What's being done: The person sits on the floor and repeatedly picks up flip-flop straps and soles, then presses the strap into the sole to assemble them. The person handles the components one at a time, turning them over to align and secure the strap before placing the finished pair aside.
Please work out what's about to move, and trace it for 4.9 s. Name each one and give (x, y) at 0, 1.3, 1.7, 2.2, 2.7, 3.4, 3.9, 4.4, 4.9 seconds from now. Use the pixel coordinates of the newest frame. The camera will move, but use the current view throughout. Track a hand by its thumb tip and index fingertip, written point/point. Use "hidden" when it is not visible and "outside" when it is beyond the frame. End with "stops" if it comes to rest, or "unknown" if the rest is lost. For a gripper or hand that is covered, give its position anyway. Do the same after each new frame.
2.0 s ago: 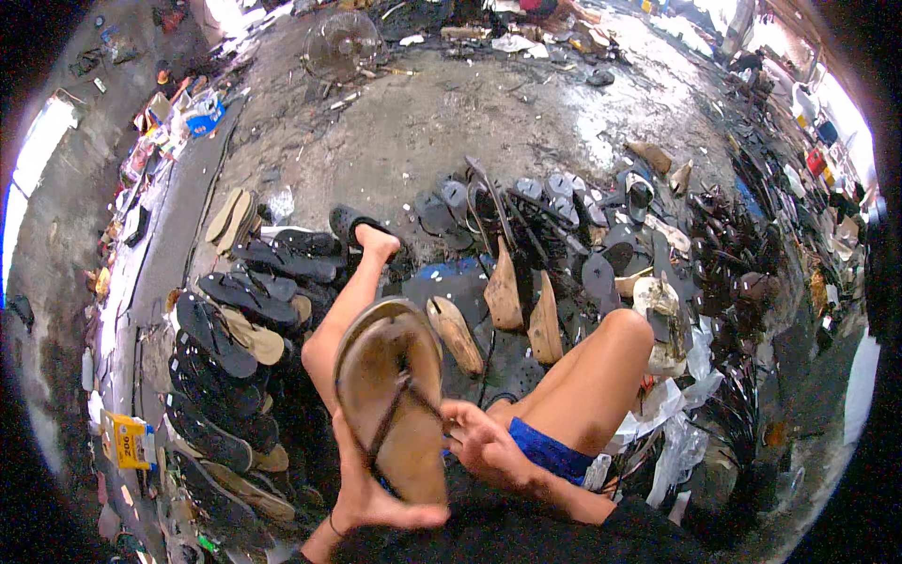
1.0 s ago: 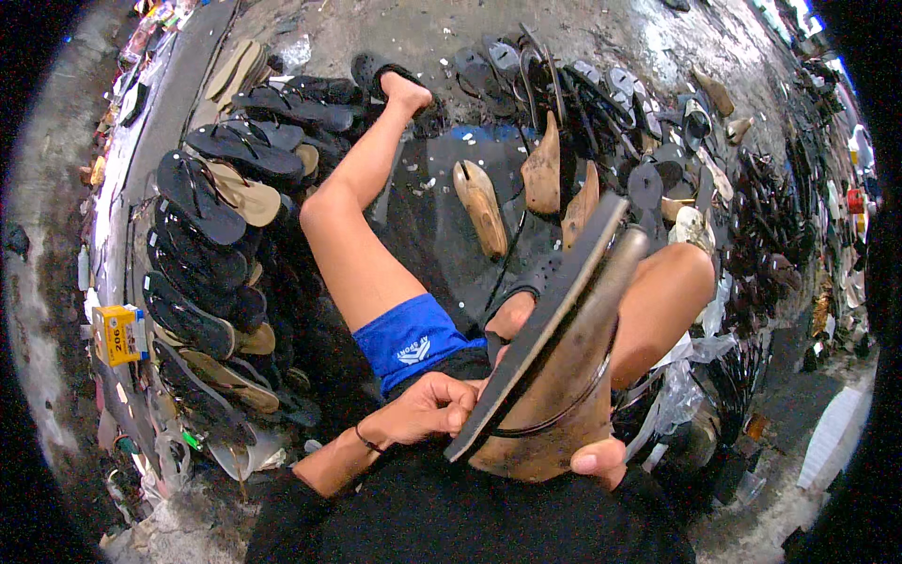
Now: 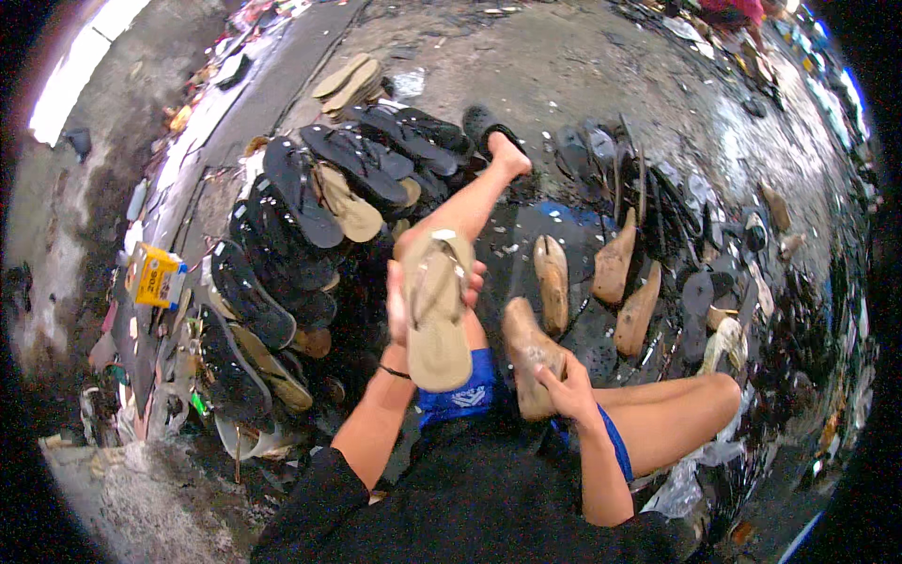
tan flip-flop with brown strap: (438, 310) (231, 270) (237, 266) stops
small wooden shoe last: (533, 360) (534, 317) (534, 317) (534, 317) (526, 303) (493, 375) (472, 347) (497, 299) (507, 395)
tan flip-flop with brown strap: hidden (648, 184) (511, 306) (502, 439) (485, 375) (467, 348) (450, 334) (479, 289) (525, 378)
left hand: (389, 254)/(462, 248) (226, 243)/(205, 238) (515, 311)/(509, 266) (494, 457)/(500, 437) (485, 382)/(502, 358) (428, 322)/(489, 322) (423, 333)/(478, 324) (506, 305)/(481, 276) (459, 445)/(495, 352)
right hand: (535, 368)/(547, 350) (656, 213)/(667, 202) (537, 380)/(537, 350) (531, 469)/(527, 439) (511, 358)/(519, 312) (497, 431)/(528, 382) (470, 391)/(501, 351) (491, 367)/(529, 313) (537, 409)/(507, 402)

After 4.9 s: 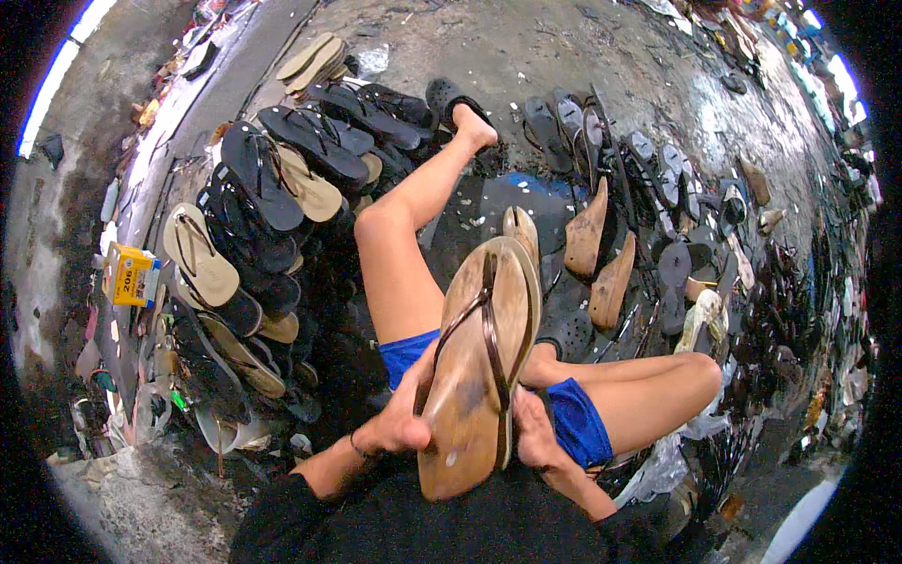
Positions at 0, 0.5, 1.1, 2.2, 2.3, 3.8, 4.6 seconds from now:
small wooden shoe last: (472, 374) (480, 350) (559, 416) (470, 303) (476, 304) (495, 292) (495, 292)
tan flip-flop with brown strap: (490, 355) (490, 328) (532, 392) (437, 265) (430, 252) (350, 106) (350, 106)
black flip-flop: (545, 134) (545, 134) (545, 134) (545, 134) (545, 134) (507, 389) (453, 325)
large wooden shoe last: (612, 285) (612, 285) (612, 285) (612, 285) (612, 285) (612, 285) (618, 265)
left hand: (420, 429)/(460, 329) (485, 505)/(436, 301) (480, 434)/(474, 459) (396, 249)/(429, 237) (393, 234)/(421, 225) (485, 395)/(501, 350) (468, 319)/(464, 285)
right hand: (508, 387)/(477, 380) (488, 421)/(468, 349) (601, 451)/(543, 401) (478, 341)/(498, 295) (485, 340)/(500, 298) (533, 387)/(528, 341) (582, 283)/(622, 262)

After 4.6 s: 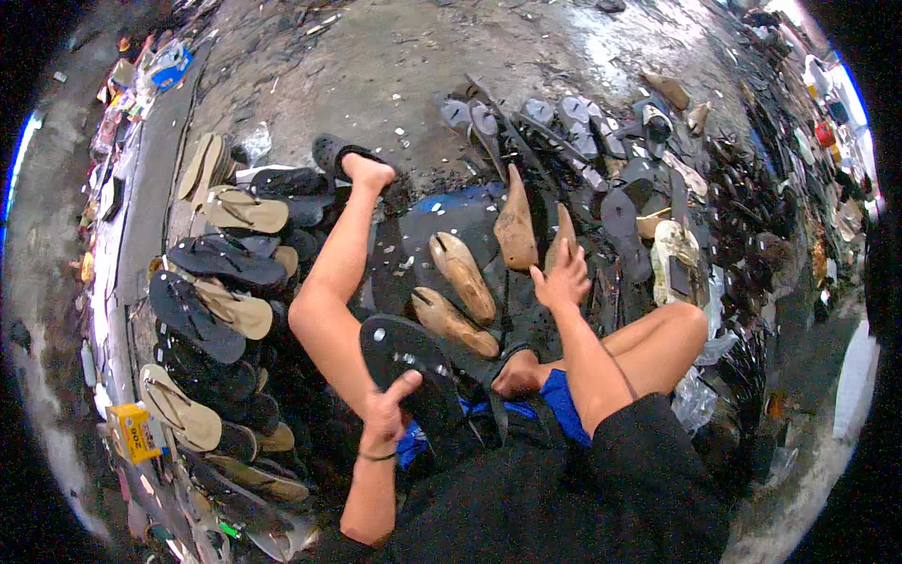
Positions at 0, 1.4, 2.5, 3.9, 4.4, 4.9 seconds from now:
black flip-flop: (416, 384) (375, 378) (386, 385) (413, 398) (428, 424) (419, 425)
large wooden shoe last: (561, 243) (390, 361) (401, 371) (393, 411) (410, 450) (405, 449)
left hand: (426, 375)/(410, 344) (359, 365)/(408, 337) (364, 376)/(418, 344) (341, 440)/(388, 379) (361, 506)/(411, 423) (381, 545)/(409, 444)
right hand: (533, 274)/(563, 238) (415, 397)/(428, 350) (422, 411)/(426, 363) (468, 431)/(451, 410) (484, 459)/(475, 468) (478, 471)/(483, 489)

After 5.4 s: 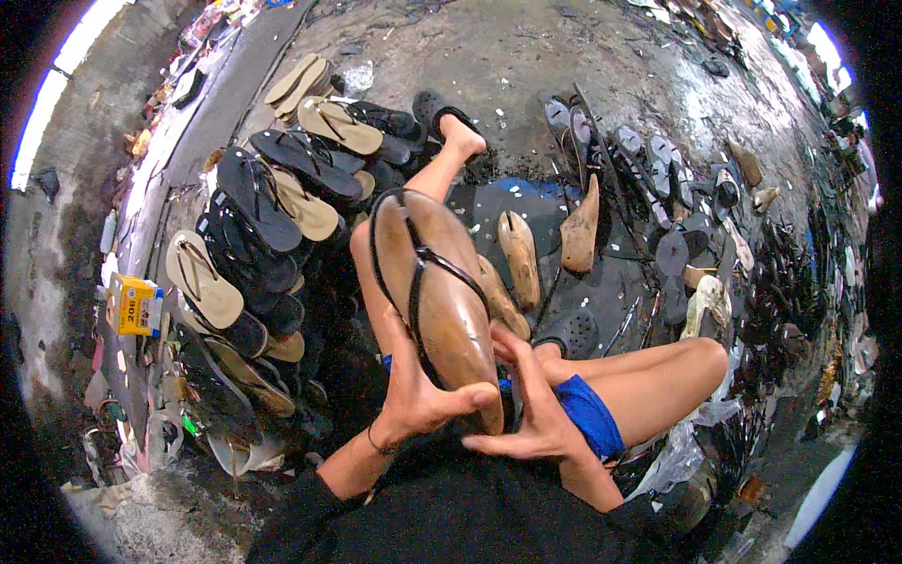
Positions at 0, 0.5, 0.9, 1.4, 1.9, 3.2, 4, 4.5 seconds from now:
black flip-flop: (417, 296) (543, 366) (540, 381) (606, 354) (511, 340) (441, 247) (542, 242) (554, 251)
large wooden shoe last: (444, 307) (572, 395) (571, 402) (613, 422) hidden (571, 317) (609, 275) (609, 275)
left hand: (503, 389)/(428, 290) (495, 385)/(493, 393) (499, 432)/(496, 457) (501, 411)/(534, 386) (470, 396)/(466, 350) (392, 184)/(463, 181) (511, 288)/(489, 245) (524, 366)/(502, 290)
right hand: (479, 448)/(505, 326) (626, 430)/(560, 368) (635, 448)/(572, 378) (634, 449)/(575, 340) (481, 388)/(518, 341) (590, 363)/(614, 322) (553, 338)/(553, 308) (535, 351)/(544, 324)

